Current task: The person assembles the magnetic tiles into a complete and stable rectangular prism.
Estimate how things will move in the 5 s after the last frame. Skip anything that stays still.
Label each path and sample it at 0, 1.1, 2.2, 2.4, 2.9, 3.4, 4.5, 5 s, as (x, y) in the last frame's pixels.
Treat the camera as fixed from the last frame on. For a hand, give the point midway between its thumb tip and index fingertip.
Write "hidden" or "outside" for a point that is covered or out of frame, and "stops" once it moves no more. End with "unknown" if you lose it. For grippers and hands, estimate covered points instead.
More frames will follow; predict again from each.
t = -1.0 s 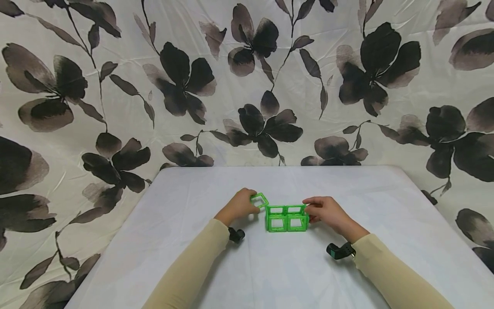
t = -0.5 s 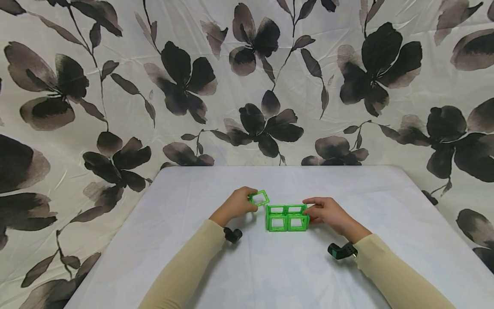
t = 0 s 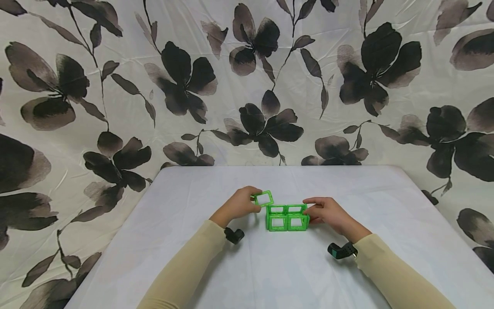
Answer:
green square magnetic tile: (263, 198) (278, 203) (291, 208) (293, 208) stops
left hand: (254, 199) (269, 205) (282, 208) (283, 208) (286, 210) (287, 209) (283, 206) (266, 196)

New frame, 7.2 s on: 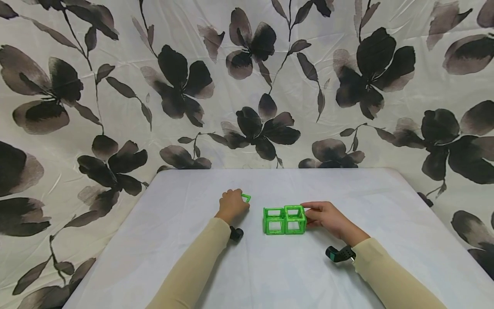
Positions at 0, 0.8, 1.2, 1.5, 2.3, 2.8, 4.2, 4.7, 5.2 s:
green square magnetic tile: (242, 199) (241, 199) (241, 198) (241, 197) (248, 197) (258, 200) (271, 210) (275, 213) (275, 212)
left hand: (238, 198) (236, 197) (235, 199) (235, 199) (242, 197) (251, 200) (265, 211) (268, 213) (269, 213)

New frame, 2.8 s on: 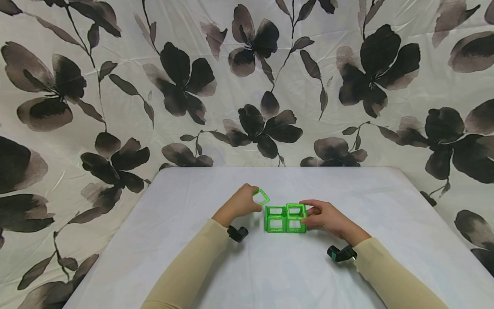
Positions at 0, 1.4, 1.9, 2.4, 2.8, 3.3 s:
green square magnetic tile: (259, 198) (273, 207) (276, 211) stops
left hand: (253, 198) (267, 209) (270, 211) stops

